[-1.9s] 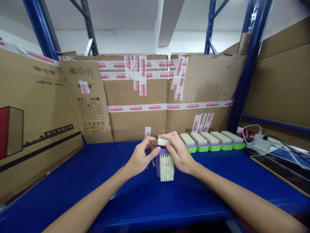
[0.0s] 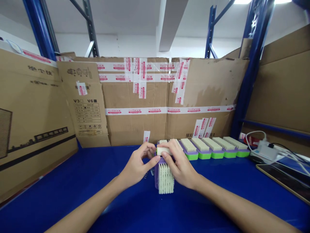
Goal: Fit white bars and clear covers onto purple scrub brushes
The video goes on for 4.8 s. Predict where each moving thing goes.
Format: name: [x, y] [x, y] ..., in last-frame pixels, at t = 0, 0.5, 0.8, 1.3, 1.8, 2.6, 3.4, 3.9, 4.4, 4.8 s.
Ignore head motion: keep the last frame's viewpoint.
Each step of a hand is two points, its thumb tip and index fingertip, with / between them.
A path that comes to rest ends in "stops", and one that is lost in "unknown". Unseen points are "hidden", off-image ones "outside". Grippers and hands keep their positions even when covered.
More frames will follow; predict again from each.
left hand: [159, 156]/[156, 153] [158, 156]/[157, 147] [157, 156]/[155, 146] [157, 157]/[157, 148] [156, 156]/[156, 148] [158, 156]/[155, 148] [160, 155]/[157, 151] [162, 159]/[159, 151] [162, 158]/[162, 148] [163, 158]/[163, 150]

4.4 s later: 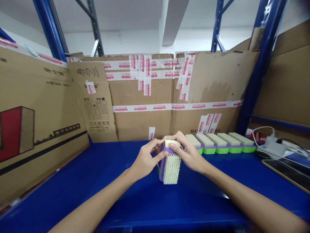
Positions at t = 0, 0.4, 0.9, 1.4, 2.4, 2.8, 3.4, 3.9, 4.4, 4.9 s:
left hand: [167, 151]/[167, 142] [168, 151]/[168, 144] [166, 149]/[165, 140] [166, 149]/[160, 147] [166, 150]/[163, 149] [166, 150]/[163, 145] [165, 150]/[165, 142] [166, 151]/[164, 142] [165, 152]/[164, 143] [162, 153]/[165, 148]
right hand: [170, 143]/[166, 143] [170, 143]/[165, 143] [166, 148]/[167, 141] [170, 147]/[170, 142] [170, 144]/[169, 141] [169, 147]/[167, 142] [169, 147]/[166, 142] [170, 147]/[169, 141] [173, 147]/[171, 141] [170, 150]/[167, 143]

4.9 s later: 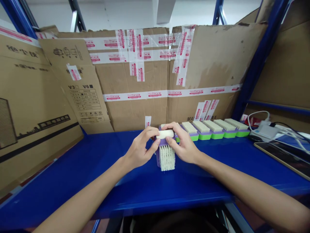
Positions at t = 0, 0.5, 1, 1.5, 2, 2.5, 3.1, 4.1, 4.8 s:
right hand: [166, 137]/[163, 131] [166, 138]/[162, 133] [166, 137]/[162, 133] [167, 139]/[162, 134] [166, 138]/[164, 134] [166, 137]/[164, 136] [166, 137]/[164, 136] [167, 136]/[160, 134] [170, 130]/[163, 137]

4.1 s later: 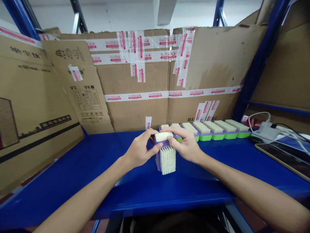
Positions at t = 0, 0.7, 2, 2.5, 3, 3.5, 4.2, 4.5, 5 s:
purple scrub brush with white bristles: [166, 158] [167, 159] [153, 150] stops
white bar with green ends: [164, 137] [166, 138] [152, 131] [150, 132] [153, 132] [152, 132] stops
clear plastic cover: hidden hidden [165, 143] [164, 147] [167, 150] [167, 150] [174, 153] [174, 152] hidden
left hand: [161, 144]/[159, 136] [162, 146]/[161, 140] [146, 129]/[148, 134] [143, 126]/[146, 135] [149, 131]/[150, 132] [148, 132]/[148, 132] [148, 132]/[147, 133] [148, 132]/[147, 133] [145, 130]/[144, 133]
right hand: [167, 136]/[161, 135] [171, 130]/[164, 138] [166, 133]/[163, 135] [167, 141]/[164, 145] [167, 147]/[166, 153] [168, 150]/[168, 153] [169, 152]/[175, 152] [169, 151]/[176, 153] [164, 147]/[166, 145]

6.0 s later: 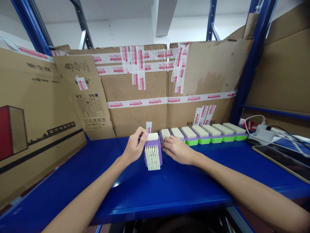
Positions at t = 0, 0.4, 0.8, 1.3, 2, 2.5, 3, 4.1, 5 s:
purple scrub brush with white bristles: [153, 155] [164, 159] [167, 157] [167, 158] [167, 158] [167, 159] [169, 160] [171, 160] [168, 158]
white bar with green ends: [152, 137] [162, 139] [165, 137] [165, 138] [165, 138] [164, 138] [167, 139] [167, 139] [167, 137]
left hand: [147, 132]/[146, 138] [157, 142]/[160, 144] [160, 143]/[154, 138] [161, 146]/[156, 142] [161, 145]/[152, 146] [161, 144]/[151, 145] [164, 148]/[157, 143] [164, 148]/[154, 151] [162, 146]/[158, 141]
right hand: [162, 149]/[163, 150] [164, 144]/[160, 134] [167, 138]/[162, 135] [164, 141]/[162, 137] [164, 139]/[162, 137] [163, 139]/[161, 136] [162, 142]/[162, 141] [161, 144]/[162, 141] [163, 140]/[162, 135]

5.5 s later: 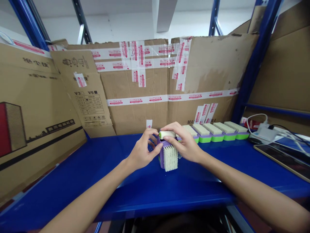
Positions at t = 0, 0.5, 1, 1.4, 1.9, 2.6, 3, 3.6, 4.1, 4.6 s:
purple scrub brush with white bristles: [169, 156] [169, 157] [168, 157] [166, 156] [160, 153] [156, 154] stops
white bar with green ends: [168, 135] [168, 135] [169, 132] [169, 128] [178, 126] hidden hidden [171, 155] stops
left hand: [161, 145]/[159, 135] [161, 145]/[159, 135] [160, 145]/[160, 137] [158, 143]/[162, 139] [152, 145]/[151, 143] [146, 131]/[148, 134] unknown
right hand: [165, 137]/[161, 131] [167, 135]/[165, 130] [168, 133]/[167, 122] [169, 133]/[168, 121] [172, 129]/[177, 115] [166, 149]/[164, 145] [165, 153]/[164, 150] [163, 150]/[165, 150] [166, 138]/[162, 133] [165, 143]/[157, 130]

